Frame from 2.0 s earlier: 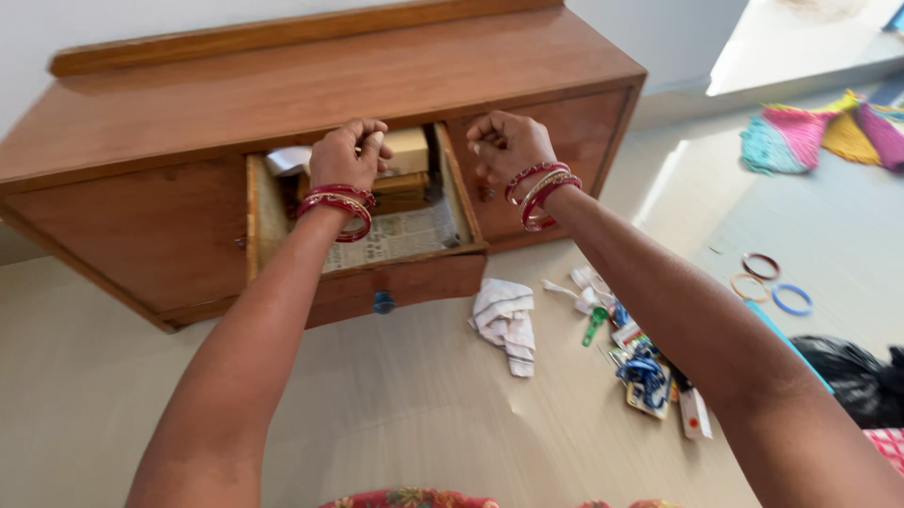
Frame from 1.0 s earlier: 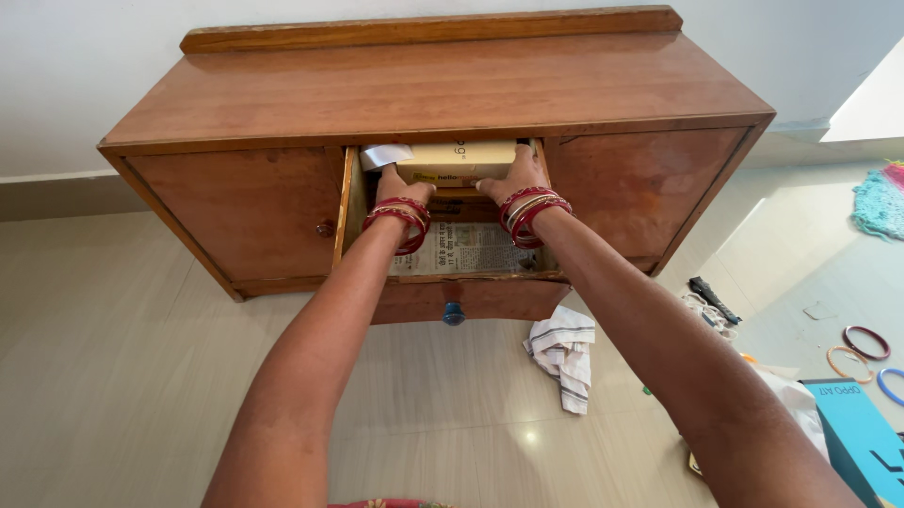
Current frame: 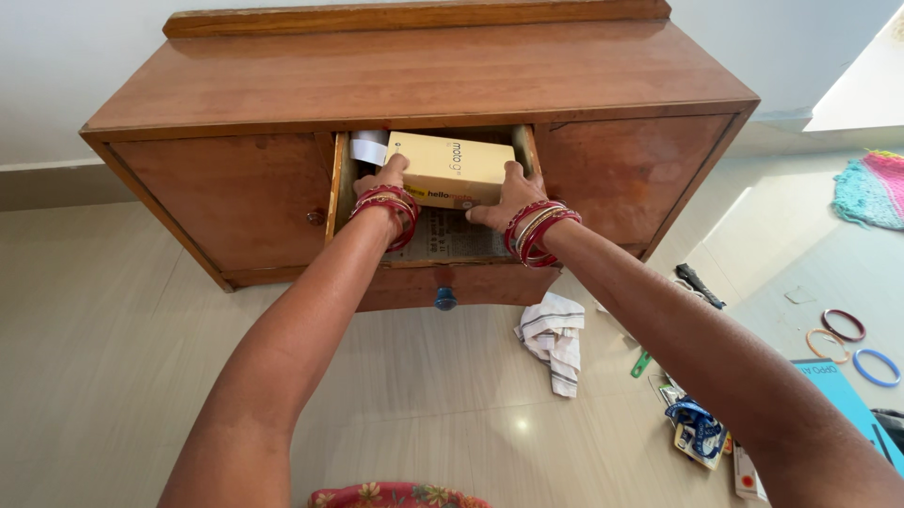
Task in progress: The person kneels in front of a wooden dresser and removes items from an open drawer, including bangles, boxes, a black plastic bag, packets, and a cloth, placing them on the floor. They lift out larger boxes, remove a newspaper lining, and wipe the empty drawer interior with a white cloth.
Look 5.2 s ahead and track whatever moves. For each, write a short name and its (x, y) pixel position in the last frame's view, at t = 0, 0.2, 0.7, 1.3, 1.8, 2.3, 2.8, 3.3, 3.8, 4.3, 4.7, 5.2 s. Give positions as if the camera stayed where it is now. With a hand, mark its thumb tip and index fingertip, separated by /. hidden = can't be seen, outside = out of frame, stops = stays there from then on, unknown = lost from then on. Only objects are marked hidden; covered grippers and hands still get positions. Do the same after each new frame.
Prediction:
tan Moto G phone box: (449, 169) (457, 166) (493, 142) (743, 210) outside outside outside outside stops
left hand: (406, 160)/(377, 182) (415, 147)/(405, 168) (455, 113)/(415, 124) (685, 167)/(638, 116) (815, 314)/(770, 267) (846, 380)/(805, 346) (822, 368)/(786, 337) (812, 337)/(776, 312) (760, 258)/(733, 241) (635, 168)/(628, 168) (476, 160)/(471, 160) (380, 173)/(381, 175)
right hand: (467, 219)/(513, 167) (476, 220)/(522, 168) (552, 157)/(600, 143) (705, 247)/(713, 211) (877, 391)/(851, 356) outside (884, 436)/outside (878, 381)/outside (788, 286)/(793, 280) (660, 190)/(657, 188) (555, 163)/(555, 160) (481, 167)/(485, 163)

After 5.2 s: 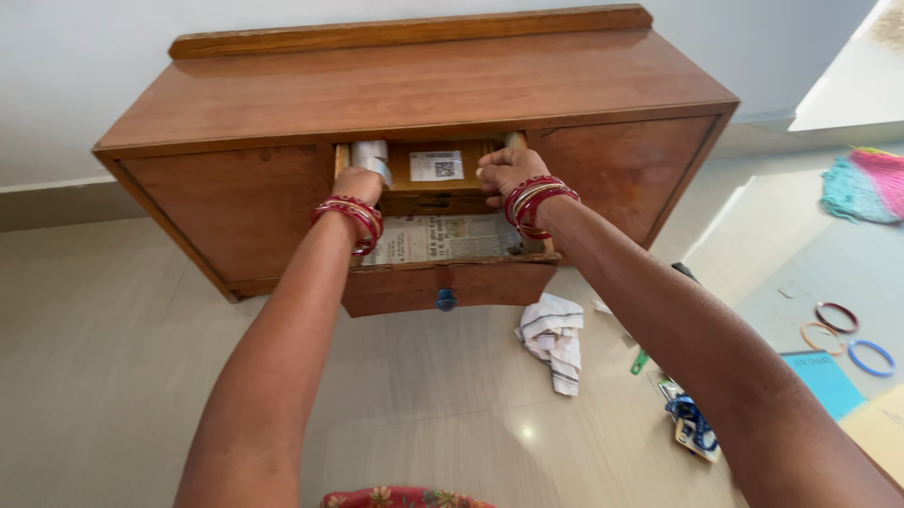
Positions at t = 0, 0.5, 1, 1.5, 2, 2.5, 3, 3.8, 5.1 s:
brown cardboard parcel with QR label: (438, 175) (429, 168) (435, 181) (433, 201) (436, 208) (438, 196) (442, 168) (525, 131) (646, 147)
left hand: (382, 179)/(383, 180) (397, 194)/(381, 189) (396, 200)/(386, 201) (401, 199)/(384, 209) (398, 196)/(390, 202) (390, 190)/(393, 206) (383, 188)/(400, 188) (414, 166)/(413, 186) (574, 131)/(569, 143)
right hand: (479, 170)/(482, 165) (465, 185)/(498, 174) (462, 205)/(501, 178) (457, 226)/(492, 192) (452, 224)/(485, 192) (455, 199)/(491, 159) (496, 143)/(523, 147) (578, 114)/(615, 103) (709, 139)/(682, 150)

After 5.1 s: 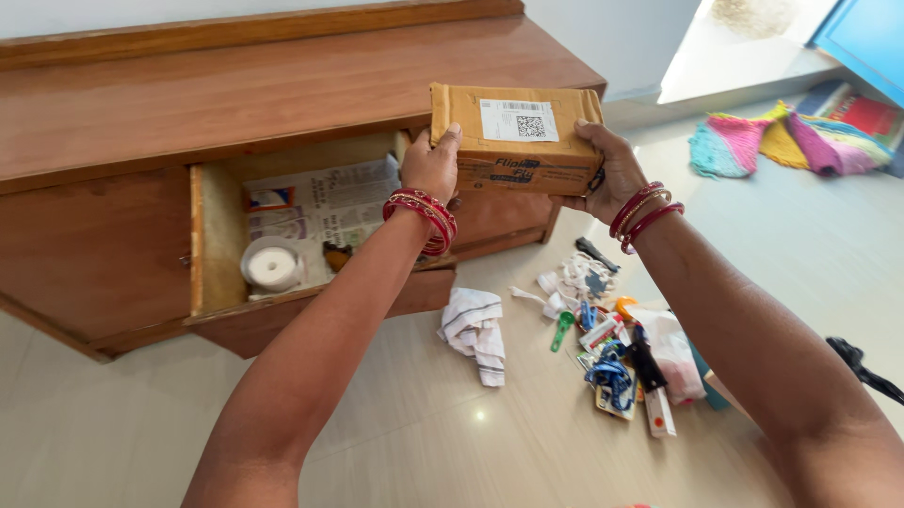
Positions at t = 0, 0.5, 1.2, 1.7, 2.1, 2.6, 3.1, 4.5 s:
brown cardboard parcel with QR label: (517, 138) (612, 175) (775, 301) (768, 325) (750, 312) (746, 308) (743, 300) (743, 300)
left hand: (456, 126)/(456, 138) (562, 166)/(552, 176) (671, 255)/(656, 248) (660, 260)/(648, 253) (654, 261)/(643, 256) (639, 254)/(629, 250) (603, 226)/(594, 219) (303, 217)/(300, 213)
right hand: (580, 124)/(561, 136) (683, 161)/(664, 175) (868, 311)/(834, 319) (839, 347)/(814, 353) (807, 333)/(787, 347) (788, 326)/(856, 332) (669, 226)/(700, 201) (365, 189)/(361, 183)

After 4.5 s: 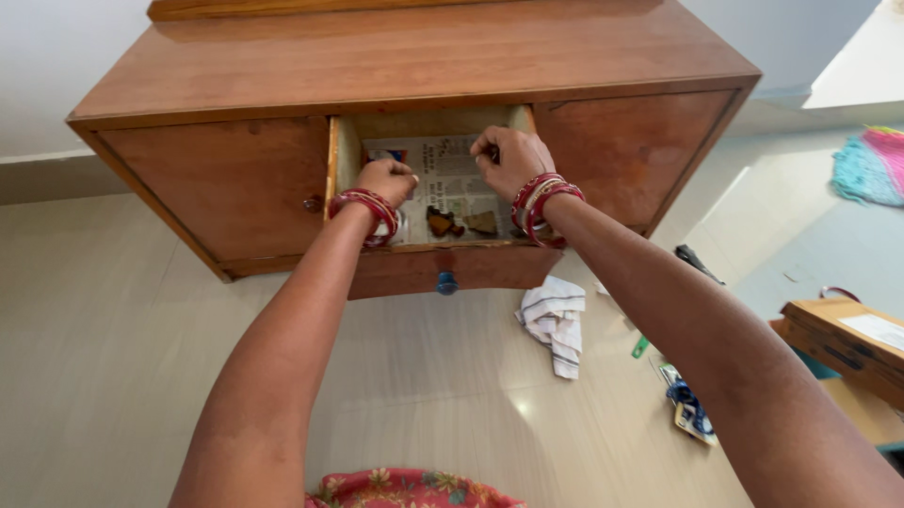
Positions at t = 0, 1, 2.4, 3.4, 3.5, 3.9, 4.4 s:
small dark brown and amber clips: (444, 223) (450, 208) (681, 189) (818, 439) (797, 483) stops
left hand: (415, 179)/(411, 176) (449, 217)/(445, 204) (675, 170)/(671, 160) (758, 313)/(751, 302) (757, 316)/(751, 304) (744, 290)/(738, 280) (654, 174)/(654, 167)
right hand: (482, 159)/(479, 152) (463, 196)/(461, 180) (675, 170)/(665, 180) (814, 436)/(793, 430) (809, 429)/(805, 428) (773, 314)/(760, 300) (648, 187)/(645, 179)

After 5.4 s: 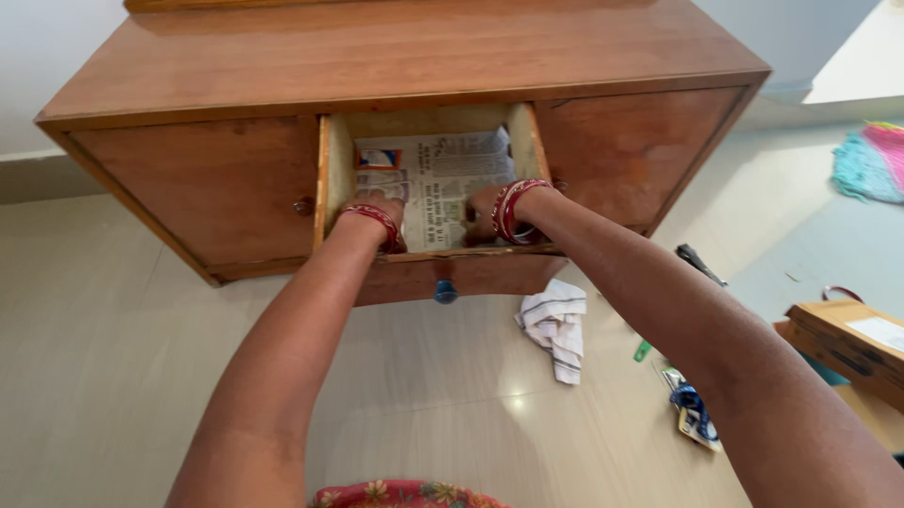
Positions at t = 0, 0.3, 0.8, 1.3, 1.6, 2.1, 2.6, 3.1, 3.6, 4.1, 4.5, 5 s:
brown cardboard scrap: (475, 219) (476, 217) (462, 186) (602, 153) (640, 244) (602, 306) stops
small round black piece: hidden hidden hidden hidden hidden hidden hidden hidden hidden (442, 216) (423, 177) (440, 176)
left hand: (396, 246)/(394, 210) (397, 257)/(403, 210) (422, 231)/(429, 202) (448, 258)/(445, 243) (443, 253)/(440, 237) (448, 256)/(448, 239) (446, 260)/(448, 243) (442, 262)/(447, 245) (440, 262)/(448, 246) (439, 223)/(446, 203) (418, 177)/(421, 158) (416, 178)/(426, 157)
right hand: (469, 243)/(472, 218) (476, 243)/(475, 204) (462, 189)/(471, 191) (600, 147)/(606, 151) (649, 223)/(661, 231) (551, 147)/(553, 145) (475, 217)/(471, 201) (496, 242)/(497, 236) (499, 246)/(498, 241) (494, 231)/(496, 229) (447, 189)/(453, 173) (446, 177)/(448, 173)

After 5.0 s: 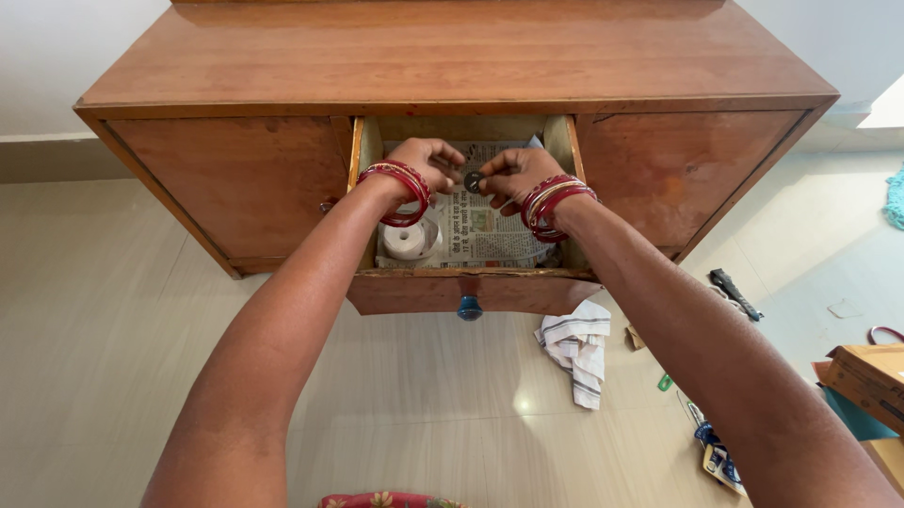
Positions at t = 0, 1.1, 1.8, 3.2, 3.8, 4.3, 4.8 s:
white ribbon roll: (407, 237) (410, 167) (405, 153) (534, 197) (897, 383) (837, 465) (849, 502)
small orange, blue and white packet: hidden hidden hidden (643, 168) outside outside outside
left hand: (450, 183)/(461, 162) (405, 194)/(410, 153) (404, 178)/(417, 135) (520, 191)/(546, 146) (834, 366)/(883, 301) (799, 456)/(835, 427) (816, 492)/(860, 476)
right hand: (481, 184)/(483, 179) (428, 170)/(436, 163) (433, 208)/(435, 197) (644, 163)/(644, 177) outside outside outside

